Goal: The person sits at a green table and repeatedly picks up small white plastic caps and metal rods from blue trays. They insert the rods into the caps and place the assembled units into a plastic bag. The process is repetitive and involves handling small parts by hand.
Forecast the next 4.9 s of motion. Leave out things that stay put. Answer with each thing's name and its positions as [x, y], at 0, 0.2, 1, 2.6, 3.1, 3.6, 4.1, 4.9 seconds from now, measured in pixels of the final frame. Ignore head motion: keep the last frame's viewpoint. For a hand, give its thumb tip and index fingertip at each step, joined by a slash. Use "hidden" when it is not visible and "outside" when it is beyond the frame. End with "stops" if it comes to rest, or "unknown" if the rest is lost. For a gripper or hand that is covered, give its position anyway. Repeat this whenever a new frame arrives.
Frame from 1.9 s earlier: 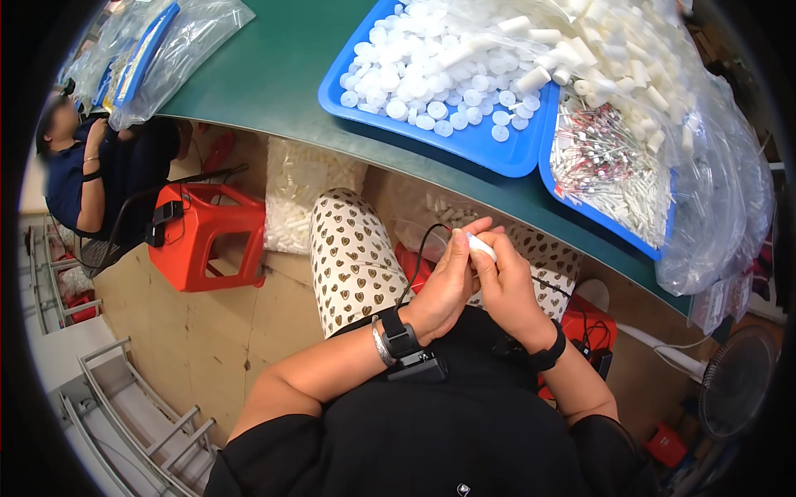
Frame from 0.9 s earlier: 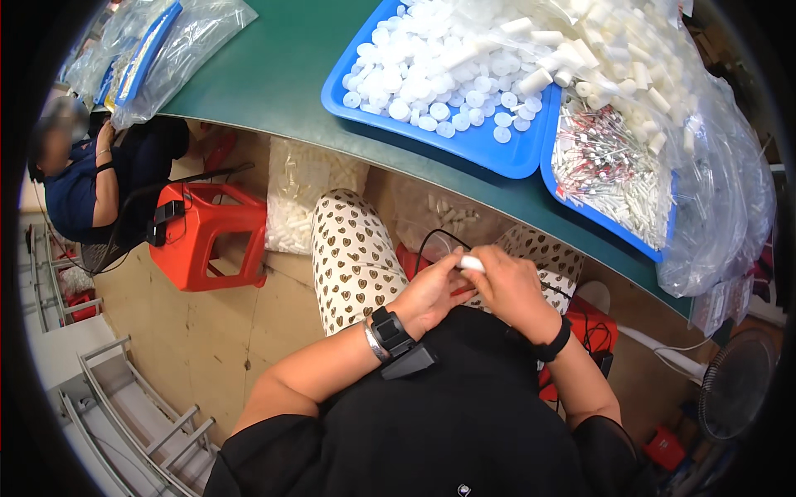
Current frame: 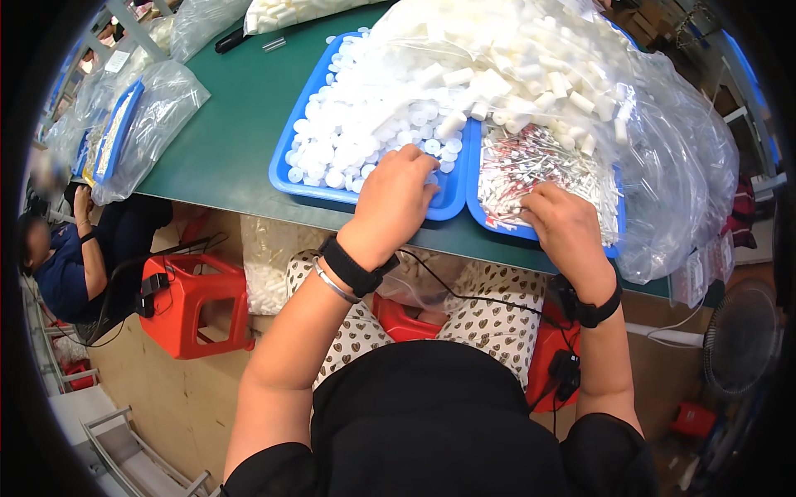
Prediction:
small white plastic cap: hidden hidden [461, 202] [464, 267] [445, 259] [442, 252] [439, 248] [431, 252]
thin metal rod with wires: hidden hidden [504, 229] [471, 272] [465, 284] [466, 265] [468, 259] [453, 270]
left hand: [432, 188]/[434, 169] [433, 189]/[432, 178] [451, 201]/[462, 194] [452, 268]/[470, 262] [431, 254]/[450, 253] [426, 251]/[443, 239] [425, 248]/[441, 235] [415, 249]/[434, 239]
right hand: [531, 214]/[532, 208] [536, 215]/[541, 212] [510, 246]/[514, 240] [475, 277]/[478, 277] [559, 219]/[559, 213] [540, 239]/[543, 232] [497, 270]/[500, 262] [463, 159]/[457, 148]

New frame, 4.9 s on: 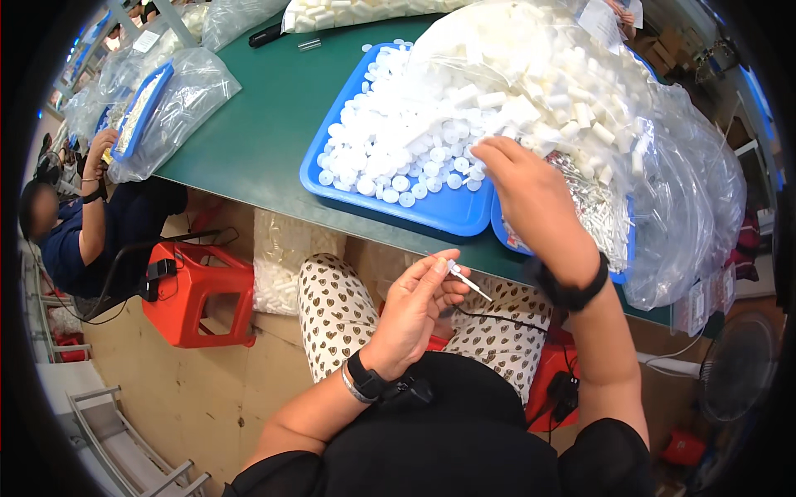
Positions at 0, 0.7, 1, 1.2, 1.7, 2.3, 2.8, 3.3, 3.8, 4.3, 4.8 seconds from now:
small white plastic cap: [451, 266] [452, 262] [464, 265] [460, 267] [456, 282] [450, 281] [446, 281] [456, 302] hidden hidden hidden
thin metal rod with wires: [471, 285] [474, 285] [482, 289] [497, 288] [487, 316] [492, 300] [490, 291] hidden hidden hidden hidden
white foam sleeve: hidden [471, 268] [468, 284] [474, 279] [469, 295] [473, 293] [471, 288] [470, 303] [477, 301] [460, 302] [452, 304]
left hand: [438, 261]/[455, 253] [433, 258]/[456, 250] [450, 265]/[466, 256] [453, 270]/[462, 255] [467, 291]/[469, 267] [465, 275]/[482, 287] [460, 270]/[471, 277] [477, 306]/[479, 287] [465, 281]/[490, 263] [443, 281]/[474, 274] [439, 284]/[470, 280]
right hand: [491, 179]/[486, 168] [480, 284]/[484, 269] [476, 297]/[487, 287] [480, 287]/[486, 283] [534, 277]/[534, 270] [653, 234]/[657, 224] [497, 315]/[502, 290] [490, 316]/[490, 296] [471, 310]/[476, 287] [456, 312]/[460, 293] [452, 313]/[456, 293]

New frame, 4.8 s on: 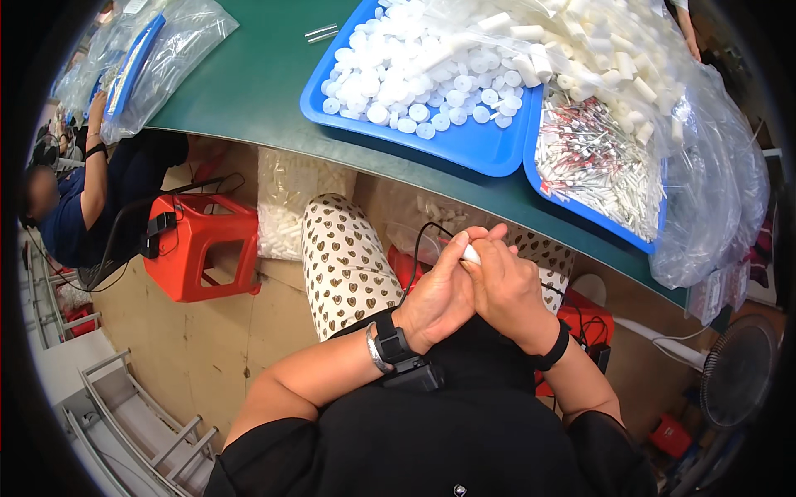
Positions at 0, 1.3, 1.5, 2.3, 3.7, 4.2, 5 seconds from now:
small white plastic cap: hidden [460, 237] [463, 239] [464, 254] hidden hidden hidden
small white plastic cap: hidden hidden hidden hidden hidden [497, 193] [491, 221]
thin metal rod with wires: hidden hidden hidden hidden hidden [551, 213] [519, 238]
left hand: [458, 230]/[493, 228] [439, 221]/[479, 213] [449, 222]/[486, 220] [452, 238]/[485, 240] [481, 112]/[481, 102] [480, 181]/[504, 188] [481, 213]/[497, 212]
right hand: [470, 265]/[476, 242] [469, 250]/[459, 255] [468, 254]/[466, 251] [463, 263]/[463, 258] [590, 182]/[592, 174] [559, 223]/[567, 221] [531, 248]/[538, 249]

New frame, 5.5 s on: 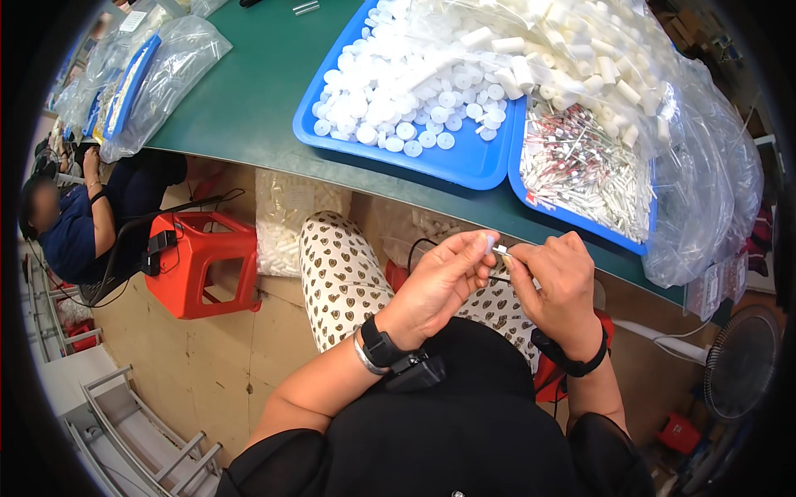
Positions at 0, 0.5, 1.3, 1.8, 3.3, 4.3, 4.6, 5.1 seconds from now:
small white plastic cap: [489, 242] [496, 247] [499, 259] [491, 254] [475, 237] [465, 224] [485, 231] [479, 235]
left hand: [478, 238]/[495, 238] [485, 243]/[502, 247] [500, 270]/[498, 253] [494, 265]/[490, 247] [464, 231]/[484, 225] [451, 221]/[468, 212] [474, 234]/[488, 215] [465, 229]/[485, 221]
right hand: [514, 258]/[518, 258] [505, 256]/[506, 258] [502, 270]/[501, 264] [499, 271]/[501, 269] [588, 199]/[589, 193] [524, 252]/[528, 244] [507, 247]/[503, 249] [519, 105]/[521, 93]

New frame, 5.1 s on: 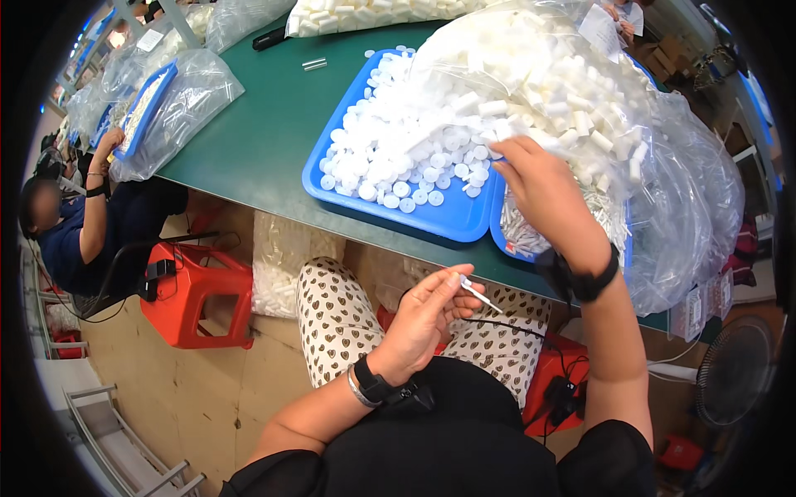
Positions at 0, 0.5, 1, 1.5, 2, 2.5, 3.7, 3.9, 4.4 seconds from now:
small white plastic cap: [464, 281] [449, 267] [463, 272] [461, 275] [464, 281] [450, 291] [438, 291] [436, 293] [459, 314]
thin metal rod with wires: [483, 297] [470, 285] [480, 294] [481, 298] [496, 305] [478, 324] [484, 301] [479, 298] hidden
white foam sleeve: [496, 152] [490, 151] [496, 268] [483, 282] [476, 293] [464, 303] [464, 297] [459, 295] [471, 314]
left hand: [452, 276]/[469, 268] [432, 265]/[456, 256] [450, 273]/[471, 260] [445, 271]/[468, 265] [457, 284]/[469, 275] [463, 300]/[467, 275] [453, 279]/[464, 286] [453, 284]/[463, 285] [483, 318]/[487, 294]
right hand: [499, 164]/[501, 153] [499, 160]/[494, 142] [493, 280]/[498, 257] [485, 297]/[490, 284] [479, 306]/[489, 293] [548, 278]/[546, 269] [492, 319]/[500, 295] [482, 314]/[489, 294] [479, 320]/[474, 308]

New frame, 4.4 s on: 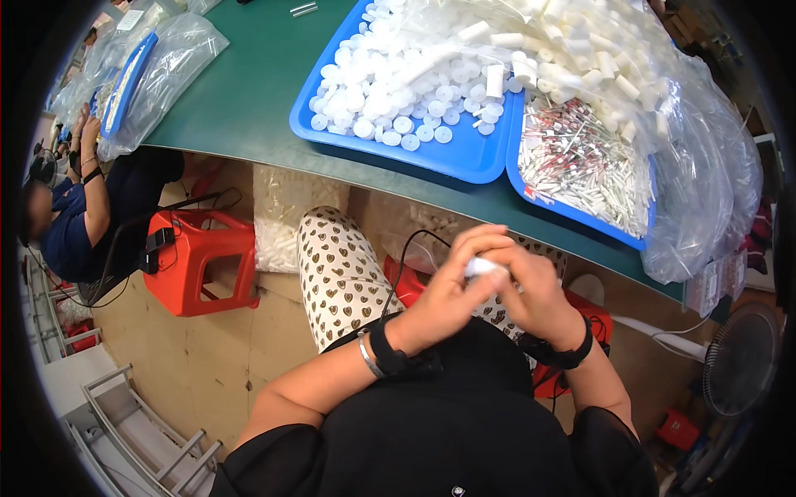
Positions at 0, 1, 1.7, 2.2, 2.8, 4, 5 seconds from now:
small white plastic cap: [471, 267] hidden hidden [458, 250] [454, 260] hidden hidden
white foam sleeve: [485, 267] [475, 262] [476, 265] [472, 258] [461, 272] hidden hidden
left hand: [498, 273]/[504, 245] [462, 239]/[491, 226] [452, 242]/[492, 230] [442, 236]/[485, 226] [442, 233]/[481, 232] [450, 143]/[446, 127] [463, 217]/[491, 222]
right hand: [494, 275]/[489, 261] [472, 268]/[476, 249] [471, 274]/[474, 257] [465, 262]/[465, 254] [469, 255]/[448, 280] [572, 187]/[574, 183] [524, 256]/[530, 252]

